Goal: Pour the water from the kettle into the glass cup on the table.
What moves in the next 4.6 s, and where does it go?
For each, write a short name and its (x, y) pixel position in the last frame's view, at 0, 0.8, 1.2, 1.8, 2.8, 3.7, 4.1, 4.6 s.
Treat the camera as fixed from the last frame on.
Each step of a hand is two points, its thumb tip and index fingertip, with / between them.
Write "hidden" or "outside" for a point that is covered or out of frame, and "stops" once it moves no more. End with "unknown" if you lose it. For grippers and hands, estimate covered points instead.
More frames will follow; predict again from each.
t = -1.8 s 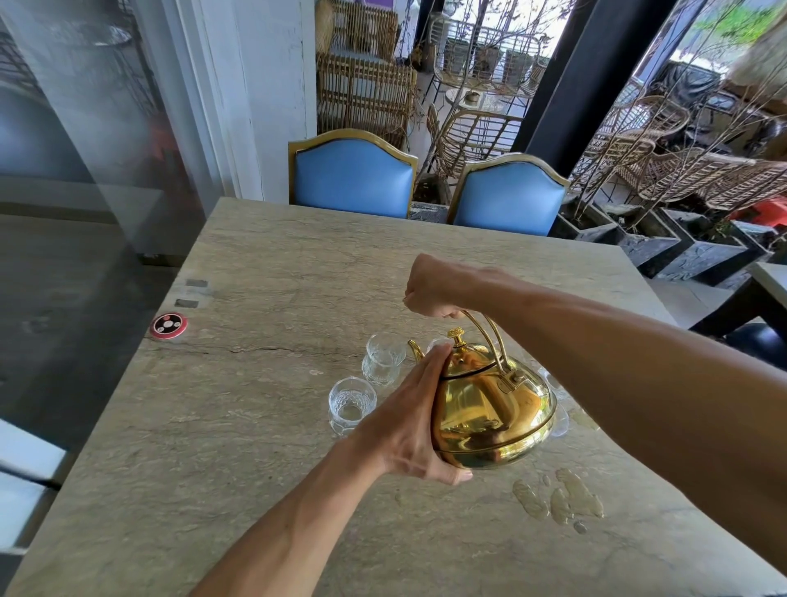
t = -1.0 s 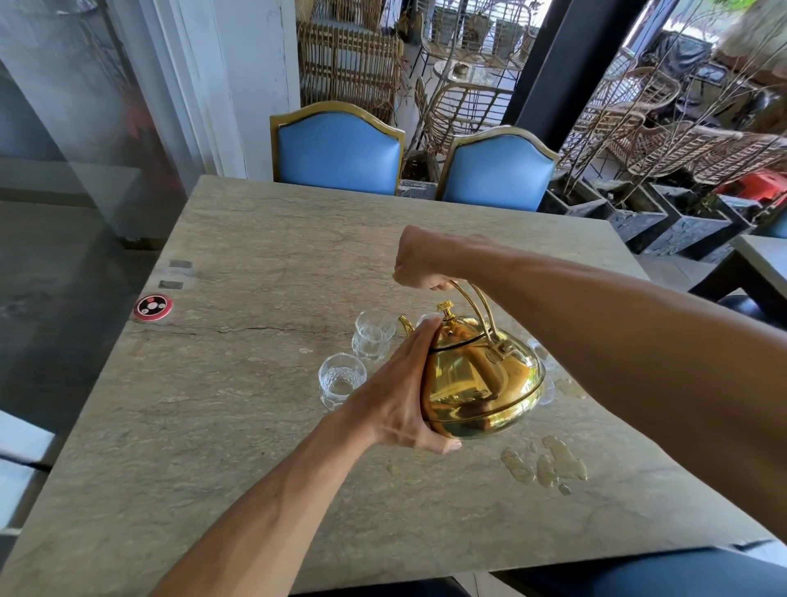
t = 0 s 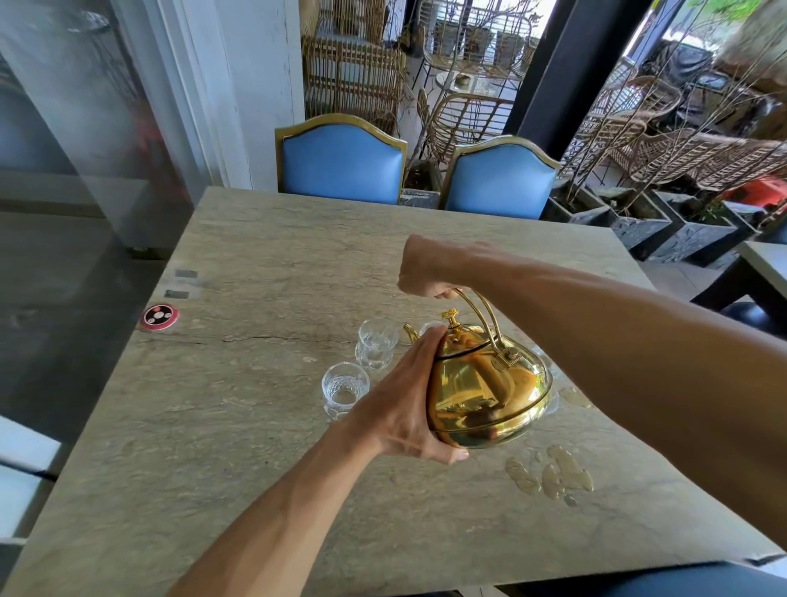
gold metal kettle: (486, 385) (489, 394) (530, 396) (546, 392) (551, 392) (550, 393) stops
left hand: (463, 456)/(443, 324) (462, 459)/(465, 327) (501, 459)/(516, 332) (524, 456)/(520, 329) (530, 458)/(529, 330) (527, 457)/(521, 332) (526, 455)/(511, 329) (524, 454)/(515, 329)
right hand: (406, 277)/(420, 285) (434, 273)/(430, 271) (470, 276)/(470, 286) (475, 284)/(478, 289) (474, 285)/(486, 297) (473, 287)/(485, 299) stops

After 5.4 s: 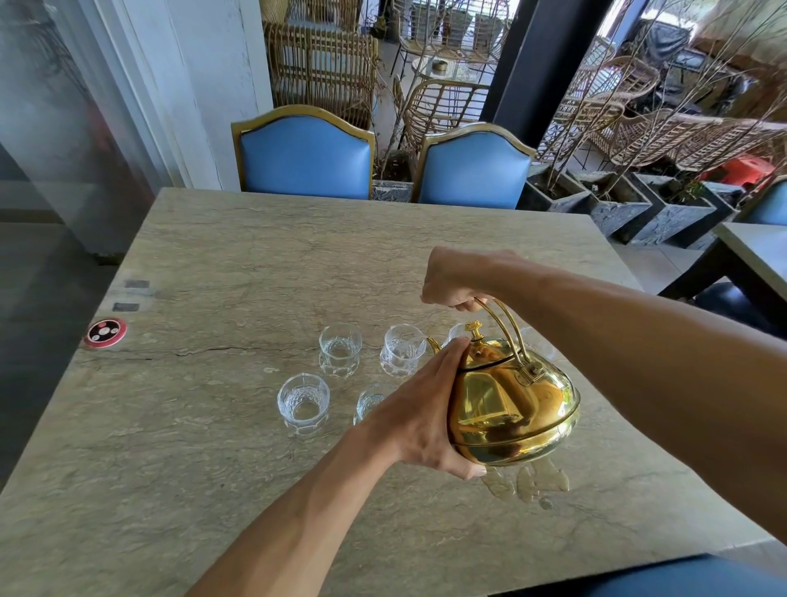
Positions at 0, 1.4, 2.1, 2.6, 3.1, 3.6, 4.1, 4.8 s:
gold metal kettle: (509, 402) (547, 405) (588, 400) (603, 398) (606, 393) stops
left hand: (485, 469)/(475, 339) (516, 471)/(513, 329) (561, 468)/(553, 336) (581, 464)/(564, 331) (589, 461)/(564, 327) stops
right hand: (430, 292)/(443, 306) (486, 283)/(487, 291) (505, 286)/(508, 294) (513, 290)/(526, 298) stops

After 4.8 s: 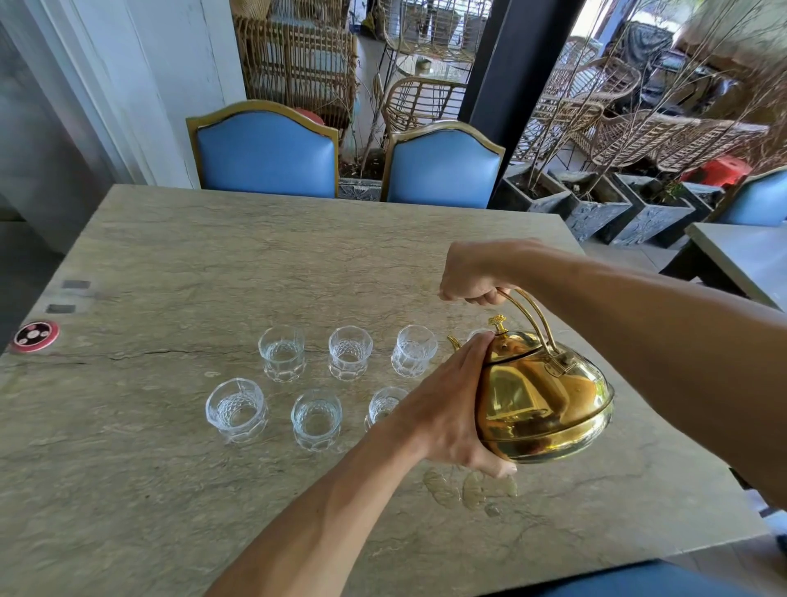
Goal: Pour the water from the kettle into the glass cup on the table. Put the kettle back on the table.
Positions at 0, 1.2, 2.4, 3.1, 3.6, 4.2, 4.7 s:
gold metal kettle: (540, 396) (536, 398) (539, 406) (632, 454) (654, 464) (659, 454) (666, 452)
left hand: (516, 468)/(498, 334) (513, 469)/(497, 333) (511, 478)/(506, 335) (581, 499)/(616, 371) (651, 490)/(635, 399) (638, 469)/(630, 401) (642, 464)/(633, 396)
right hand: (445, 293)/(460, 300) (446, 293)/(459, 300) (472, 285)/(470, 289) (618, 316)/(602, 294) (654, 360)/(636, 369) (679, 375)/(659, 374) (676, 372)/(663, 360)

